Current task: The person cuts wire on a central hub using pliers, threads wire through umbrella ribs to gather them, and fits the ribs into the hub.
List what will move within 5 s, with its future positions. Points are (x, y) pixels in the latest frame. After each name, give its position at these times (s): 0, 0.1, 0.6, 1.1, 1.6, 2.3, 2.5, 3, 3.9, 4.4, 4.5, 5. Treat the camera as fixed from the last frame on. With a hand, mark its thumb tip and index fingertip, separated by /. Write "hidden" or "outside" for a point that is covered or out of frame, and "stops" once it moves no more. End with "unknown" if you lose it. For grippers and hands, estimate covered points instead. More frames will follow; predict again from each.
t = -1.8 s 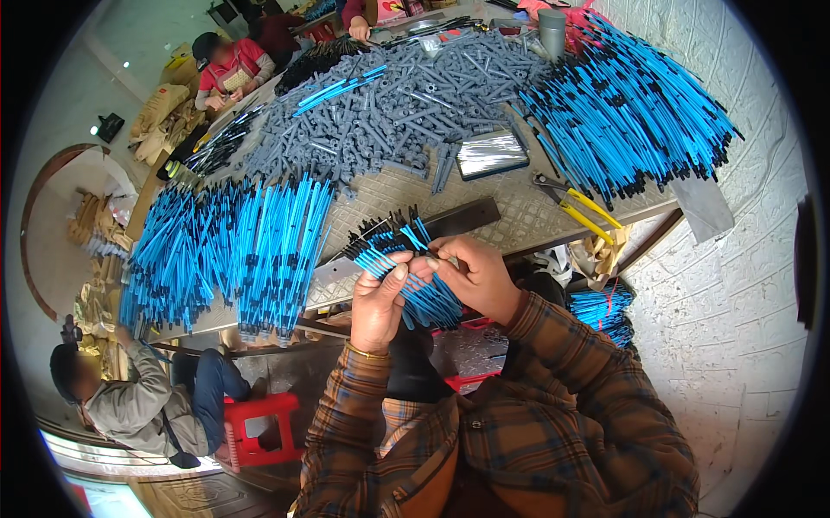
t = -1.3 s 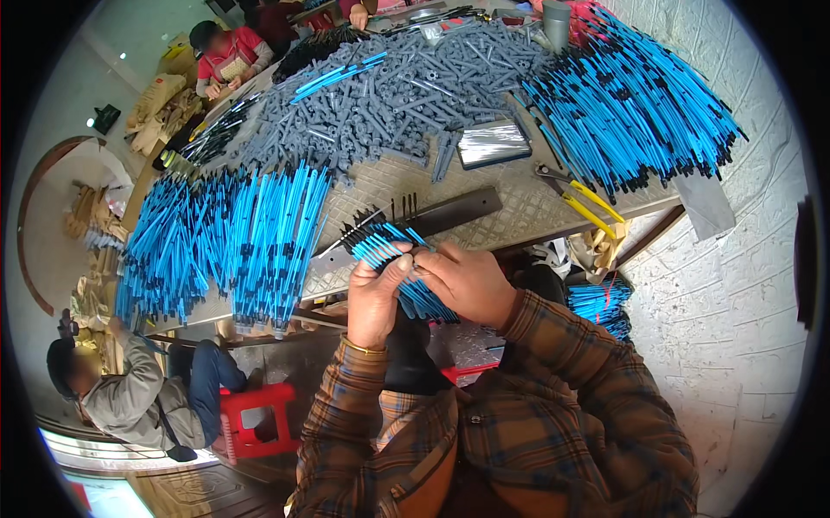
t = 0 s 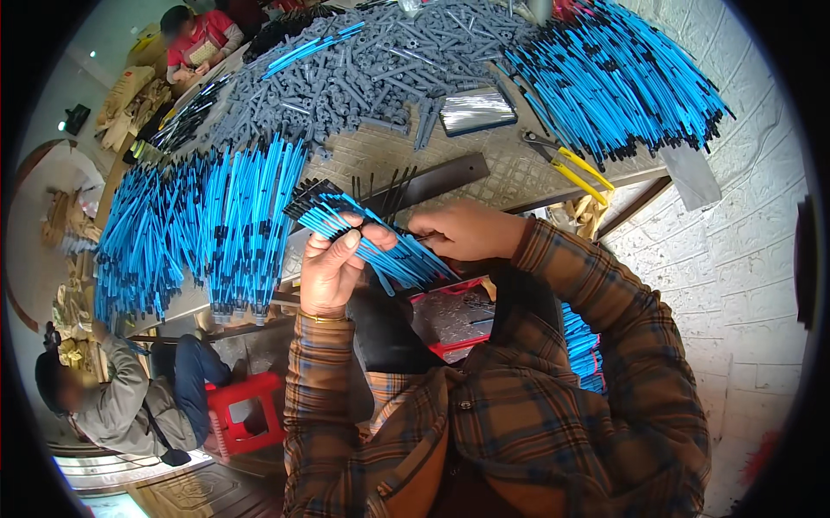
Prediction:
bundle of blue and black umbrella ribs: (372, 242) (369, 240) (370, 240) (387, 237) (390, 237) (390, 240) (392, 241) (393, 244) (390, 240) stops
thin silver wire: hidden hidden hidden hidden hidden (386, 232) (388, 234) (398, 249) (395, 254) (399, 258) stops
thin silver wire: hidden hidden hidden (392, 204) (398, 205) (408, 209) (410, 210) (410, 216) (397, 221) (391, 223) (394, 228) (381, 223)
left hand: (350, 237)/(357, 218) (351, 236)/(358, 217) (365, 246)/(372, 226) (402, 254)/(409, 235) (411, 254)/(420, 239) (408, 258)/(417, 244) (409, 259)/(418, 245) (414, 266)/(424, 249) (413, 269)/(422, 256) stops
right hand: (427, 246)/(420, 239) (431, 242)/(419, 233) (428, 202)/(407, 191) (455, 184)/(448, 175) (418, 213)/(423, 207) (453, 223)/(430, 209) (453, 223)/(428, 207) (452, 226)/(431, 212) (420, 231)/(398, 218) (419, 232)/(396, 210) (417, 225)/(392, 199) (408, 226)/(385, 213)

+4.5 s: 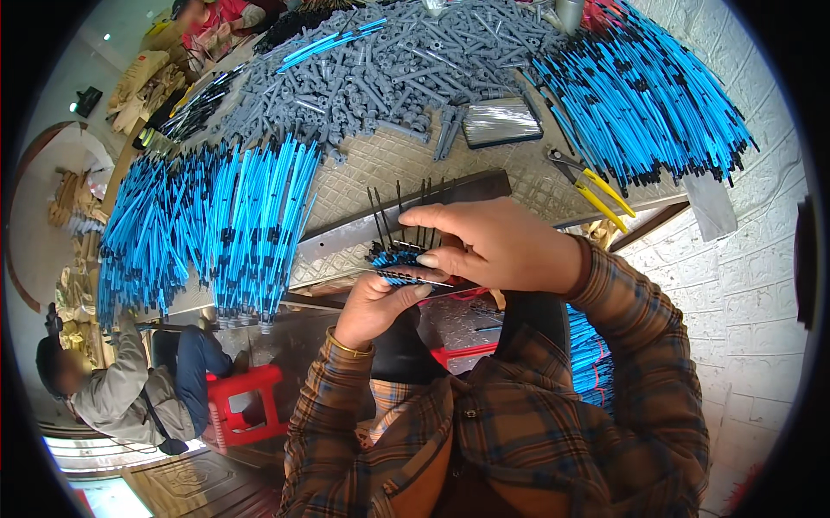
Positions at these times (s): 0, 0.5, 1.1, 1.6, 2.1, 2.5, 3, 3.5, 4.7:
thin silver wire: (415, 278) (416, 278) (402, 276) (399, 273) (398, 271) (409, 267) (412, 268) (403, 268) (394, 245)
thin silver wire: (409, 245) (397, 246) (390, 248) (387, 244) (386, 243) (393, 243) (402, 243) (411, 243) (402, 222)
right hand: (435, 250)/(409, 221) (425, 250)/(401, 235) (418, 253)/(400, 236) (416, 250)/(399, 237) (411, 248)/(392, 236) (409, 244)/(389, 235) (406, 236)/(401, 223) (447, 244)/(456, 239) (503, 119)/(504, 116)

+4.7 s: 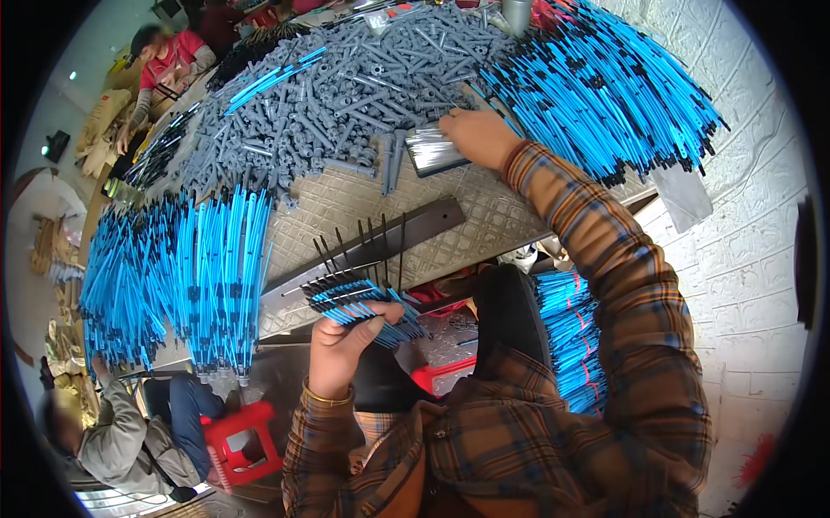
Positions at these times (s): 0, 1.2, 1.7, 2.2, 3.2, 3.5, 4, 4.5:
bundle of blue and black umbrella ribs: (367, 300) (364, 302) (361, 300) (358, 298) (349, 304) stops
thin silver wire: (348, 293) (350, 291) (349, 294) (347, 296) (330, 297) (331, 298) (337, 295) (327, 281)
thin silver wire: hidden (412, 212) (384, 217) (365, 224) (336, 235) (327, 237) hidden hidden
right hand: (452, 138)/(453, 133) (436, 214)/(429, 209) (402, 215)/(396, 211) (382, 222)/(375, 218) (350, 235)/(343, 228) (341, 238)/(335, 231) (343, 240)/(341, 230) (386, 260)/(349, 252)

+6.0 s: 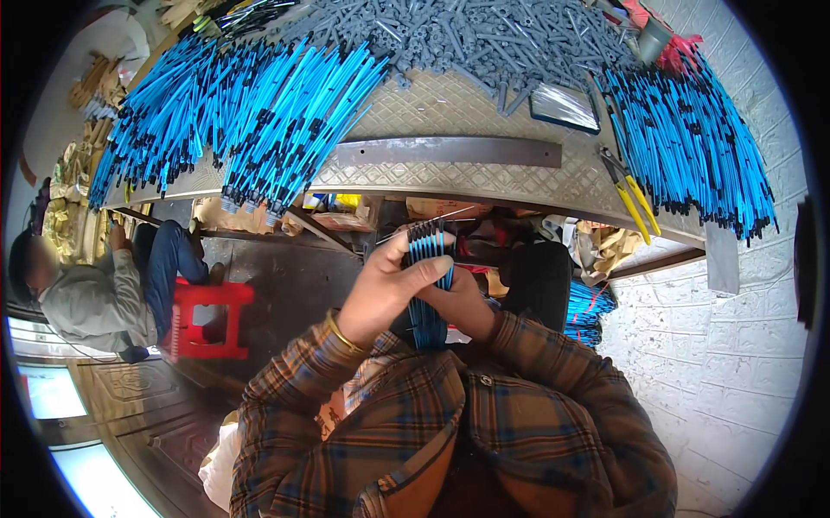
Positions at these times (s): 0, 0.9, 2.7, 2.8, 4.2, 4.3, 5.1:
bundle of blue and black umbrella ribs: (429, 285) (431, 267) (420, 267) stops
thin silver wire: (434, 220) (438, 201) (414, 201) (415, 201) (413, 205) (413, 205) (405, 216)
left hand: (438, 260)/(446, 243) (398, 203)/(403, 201) (374, 189)/(388, 185) (374, 189)/(388, 185) (384, 223)/(385, 193) (383, 224)/(384, 194) (387, 235)/(390, 201)
right hand: (413, 287)/(412, 280) (414, 264)/(413, 263) (408, 260)/(401, 265) (407, 260)/(400, 265) (405, 258)/(397, 271) (406, 256)/(397, 271) (405, 258)/(394, 281)

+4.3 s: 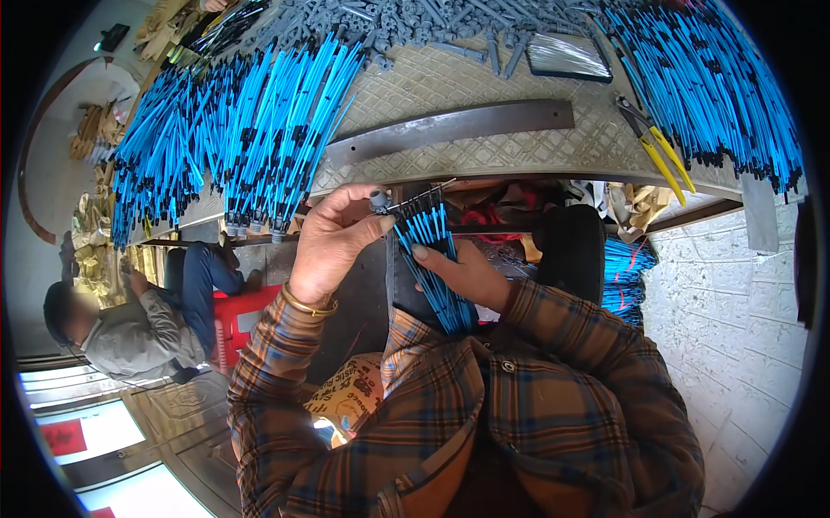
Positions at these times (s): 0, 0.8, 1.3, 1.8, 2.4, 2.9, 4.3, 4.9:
bundle of blue and black umbrella ribs: (434, 262) (435, 266) (434, 268) (433, 272) (432, 273) (433, 271) (443, 265) (459, 266)
thin silver wire: (418, 196) (410, 209) (410, 210) (414, 215) (412, 212) (419, 210) (430, 196) (430, 200)
gray plastic umbrella hub: (380, 202) (383, 210) (381, 210) (383, 220) (382, 215) (388, 209) (400, 203) (409, 203)
left hand: (387, 224)/(381, 192) (393, 235)/(389, 198) (392, 232)/(391, 196) (392, 244)/(394, 205) (381, 240)/(376, 205) (401, 228)/(395, 203) (416, 230)/(421, 197) (423, 226)/(434, 199)
right hand: (419, 250)/(415, 264) (417, 254)/(413, 275) (421, 252)/(415, 274) (419, 258)/(412, 279) (413, 256)/(417, 283) (425, 260)/(428, 254) (443, 262)/(446, 238) (450, 252)/(440, 241)

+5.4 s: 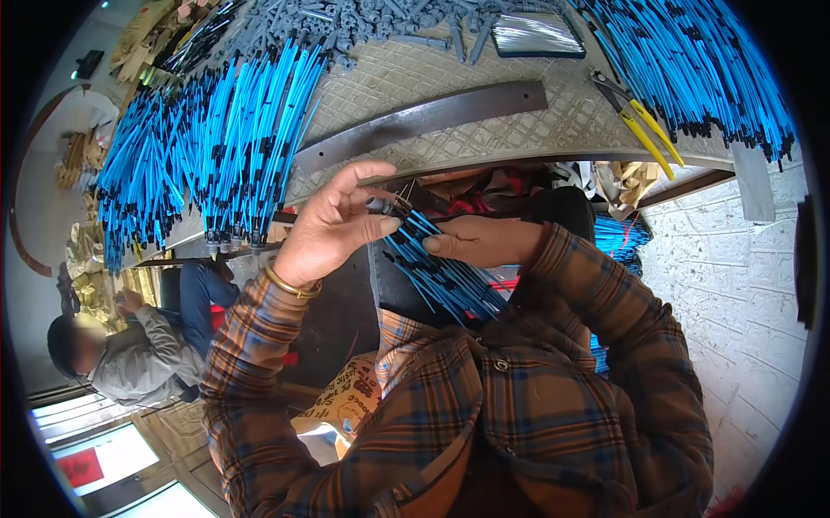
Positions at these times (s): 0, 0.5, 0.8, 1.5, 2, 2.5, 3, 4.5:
bundle of blue and black umbrella ribs: (438, 263) (450, 265) (444, 263) (442, 274) (439, 282) (419, 297) (418, 268) (435, 277)
thin silver wire: (401, 198) (409, 196) (405, 197) hidden hidden hidden (453, 232) (430, 249)
gray plastic umbrella hub: (380, 206) (390, 203) (380, 202) (372, 218) (374, 232) (332, 268) (412, 252) (410, 258)
left hand: (392, 219)/(397, 180) (417, 209)/(417, 204) (405, 207)/(413, 202) (385, 221)/(408, 207) (416, 223)/(401, 220) (364, 253)/(357, 254) (441, 241)/(420, 235) (448, 265)/(423, 250)
right hand: (427, 243)/(433, 255) (426, 251)/(440, 245) (431, 244)/(439, 226) (429, 253)/(434, 240) (438, 264)/(442, 249) (435, 280)/(429, 274) (462, 254)/(458, 220) (439, 243)/(438, 237)

